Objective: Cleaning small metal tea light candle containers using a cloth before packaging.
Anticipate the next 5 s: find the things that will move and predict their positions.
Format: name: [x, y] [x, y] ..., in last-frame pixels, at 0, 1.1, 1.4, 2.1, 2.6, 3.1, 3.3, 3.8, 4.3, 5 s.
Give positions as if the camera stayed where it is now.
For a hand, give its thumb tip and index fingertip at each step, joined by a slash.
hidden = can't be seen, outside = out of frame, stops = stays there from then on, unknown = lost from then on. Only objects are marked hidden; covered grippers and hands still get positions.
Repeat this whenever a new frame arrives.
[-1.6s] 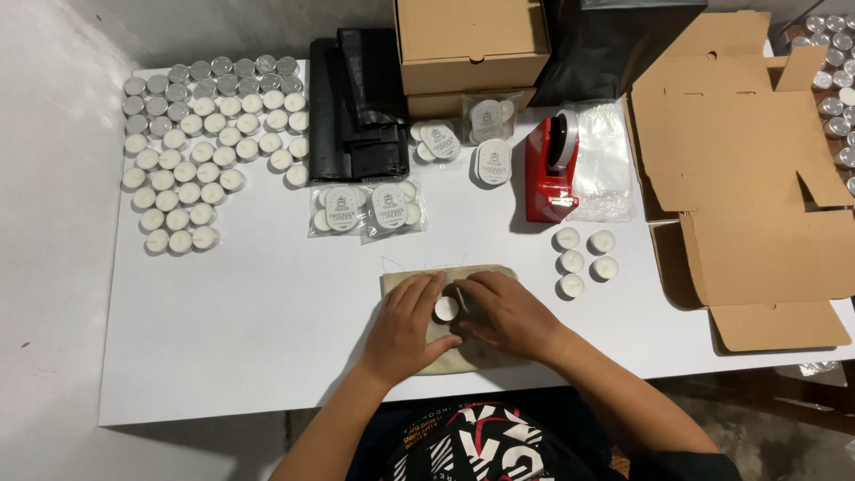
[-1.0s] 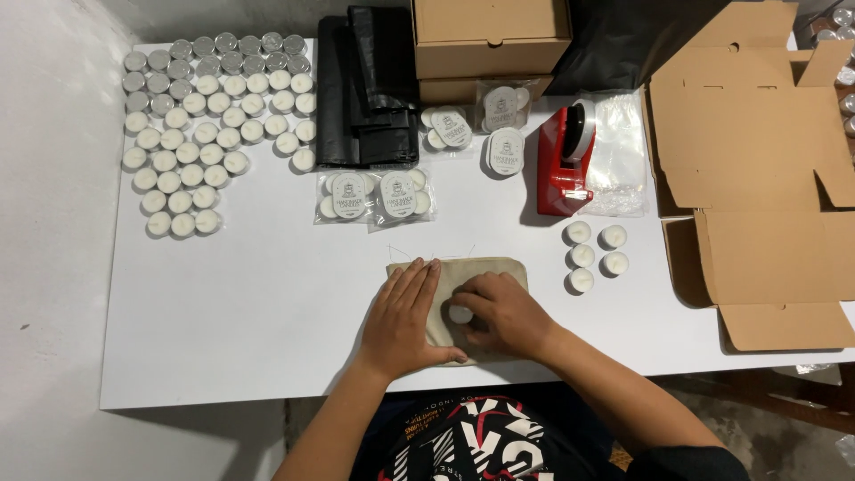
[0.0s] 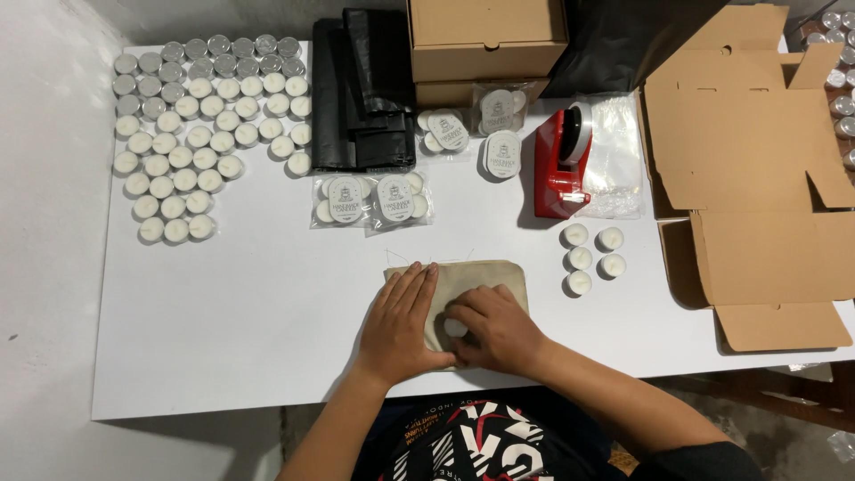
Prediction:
white tea light candle in metal cup: [456, 326] [469, 287] [455, 315] [458, 302] [477, 267] [450, 321] [476, 271] [451, 322] [489, 252] [485, 264]
right hand: [454, 342]/[447, 315] [473, 308]/[464, 274] [453, 332]/[443, 300] [460, 321]/[452, 288] [482, 287]/[476, 254] [448, 337]/[440, 309] [481, 292]/[474, 259] [449, 339]/[439, 310] [489, 268]/[487, 241] [483, 279]/[483, 253]

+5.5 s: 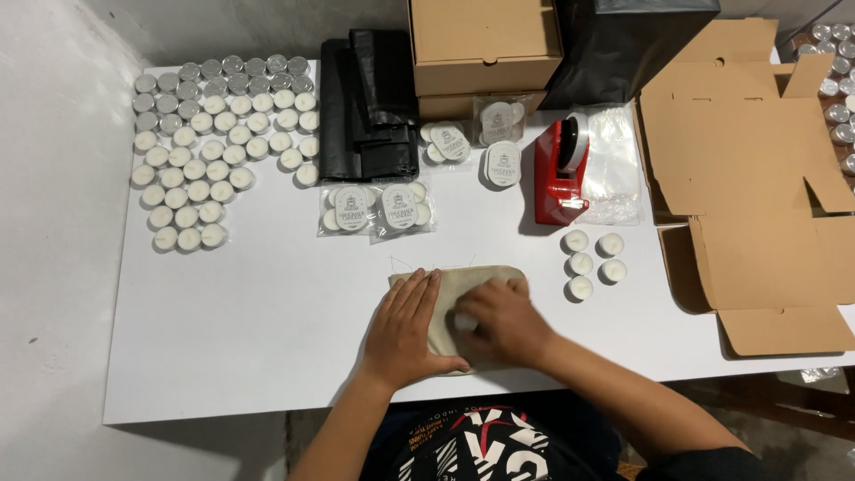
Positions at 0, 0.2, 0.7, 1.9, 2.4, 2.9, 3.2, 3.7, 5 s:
white tea light candle in metal cup: [465, 321] [480, 286] [470, 301] [465, 300] [466, 304] [465, 303] [462, 324] [461, 331] [457, 319]
right hand: [466, 336]/[458, 312] [480, 305]/[477, 276] [469, 316]/[464, 287] [459, 311]/[461, 287] [459, 316]/[459, 292] [466, 303]/[460, 290] [457, 336]/[455, 313] [454, 343]/[452, 320] [455, 330]/[448, 299]

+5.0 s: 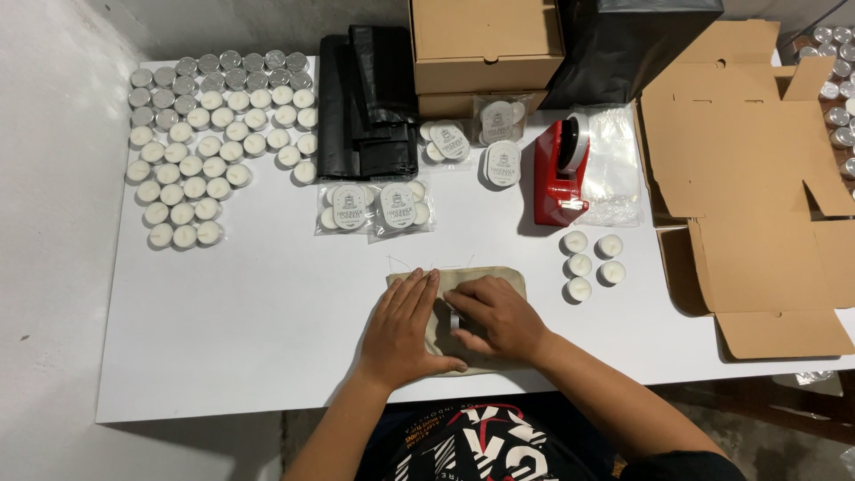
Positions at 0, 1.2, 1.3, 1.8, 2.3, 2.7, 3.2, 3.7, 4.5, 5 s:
white tea light candle in metal cup: [454, 321] [454, 315] [456, 312] [453, 320] [451, 325] [452, 326] [450, 322] [604, 313] [610, 291] [610, 291]
right hand: [453, 332]/[446, 300] [452, 323]/[446, 295] [456, 308]/[450, 295] [450, 320]/[446, 303] [446, 340]/[444, 311] [444, 341]/[449, 315] [449, 330]/[441, 310] [590, 323]/[613, 309] [596, 301]/[637, 275] [458, 331]/[461, 287]

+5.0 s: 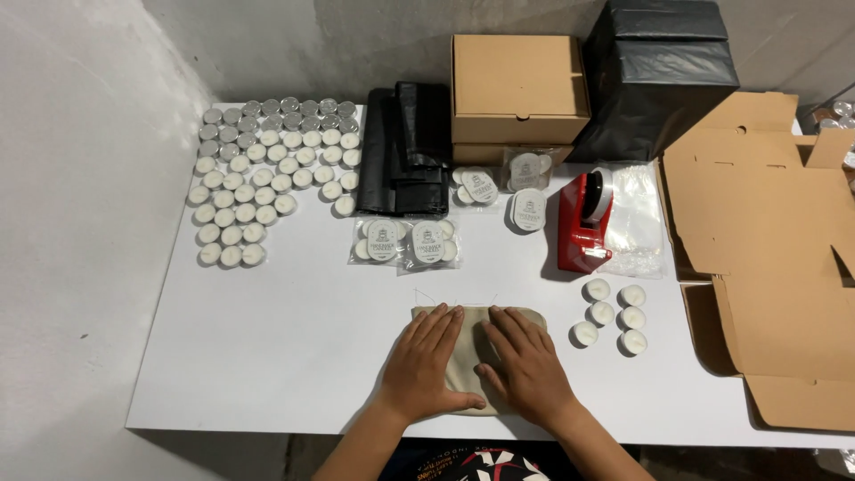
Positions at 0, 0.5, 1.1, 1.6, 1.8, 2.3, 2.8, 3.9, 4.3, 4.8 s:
white tea light candle in metal cup: [252, 254] hidden hidden hidden hidden hidden hidden [456, 326] [456, 328] [457, 355]
white tea light candle in metal cup: [252, 232] [258, 235] [265, 238] [293, 246] [334, 269] [378, 293] stops
left hand: [485, 405]/[462, 313] [326, 261]/[269, 224] [329, 271]/[288, 238] [307, 270]/[303, 250] [338, 295]/[344, 278] [377, 312]/[385, 305] [378, 314]/[383, 305] [476, 354]/[468, 305] [467, 360]/[457, 290] [472, 407]/[451, 381]
right hand: [479, 367]/[484, 324] [476, 366]/[479, 328] [476, 366]/[479, 328] [476, 365]/[480, 327] [477, 364]/[480, 328] [477, 363]/[480, 327] [476, 364]/[479, 326] [477, 366]/[480, 325] [457, 343]/[448, 318] [450, 370]/[440, 346]

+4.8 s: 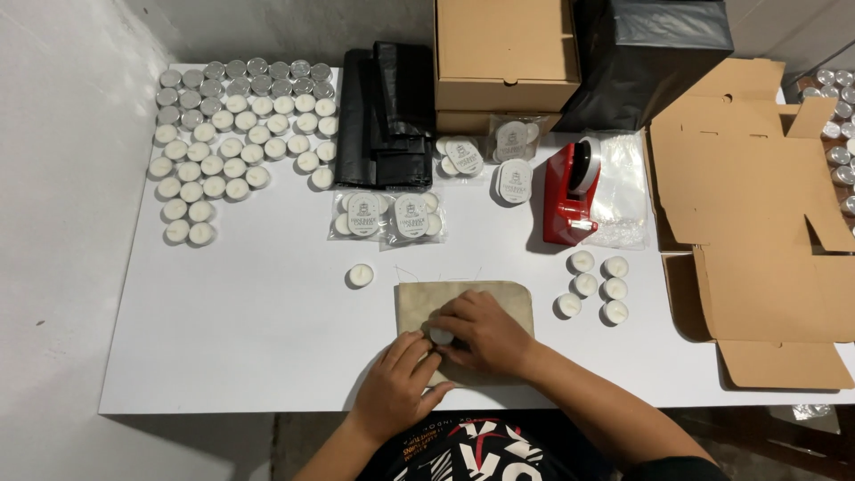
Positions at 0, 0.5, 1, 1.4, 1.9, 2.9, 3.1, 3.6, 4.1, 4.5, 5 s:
white tea light candle in metal cup: [442, 333] [455, 295] [440, 337] [441, 341] [460, 292] [448, 322] [449, 310] [447, 315] [448, 321] [450, 304] [451, 301]
left hand: [458, 383]/[436, 358] [446, 388]/[431, 365] [447, 389]/[430, 368] [442, 384]/[430, 366] [435, 381]/[432, 369] [436, 362]/[416, 316] [431, 360]/[416, 317] stops
right hand: [435, 347]/[424, 324] [454, 310]/[450, 285] [433, 348]/[429, 326] [434, 353]/[429, 331] [459, 303]/[454, 279] [442, 336]/[448, 311] [449, 311]/[447, 298] [440, 328]/[446, 304] [439, 337]/[445, 309] [446, 315]/[447, 290] [449, 310]/[446, 290]

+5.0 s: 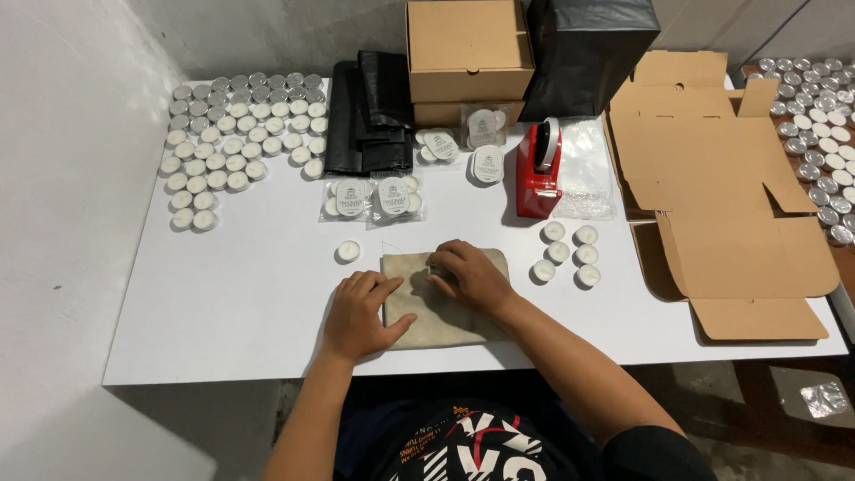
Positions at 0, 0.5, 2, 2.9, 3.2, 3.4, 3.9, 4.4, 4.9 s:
white tea light candle in metal cup: [433, 270] [432, 273] [432, 275] [431, 279] [434, 267] [433, 270] [434, 270] [428, 292] [428, 294]
right hand: [431, 278]/[428, 261] [428, 283]/[429, 264] [427, 288]/[428, 264] [427, 290]/[429, 268] [431, 274]/[430, 255] [428, 285]/[430, 258] [430, 275]/[428, 258] [425, 307]/[429, 283] [428, 309]/[426, 283]

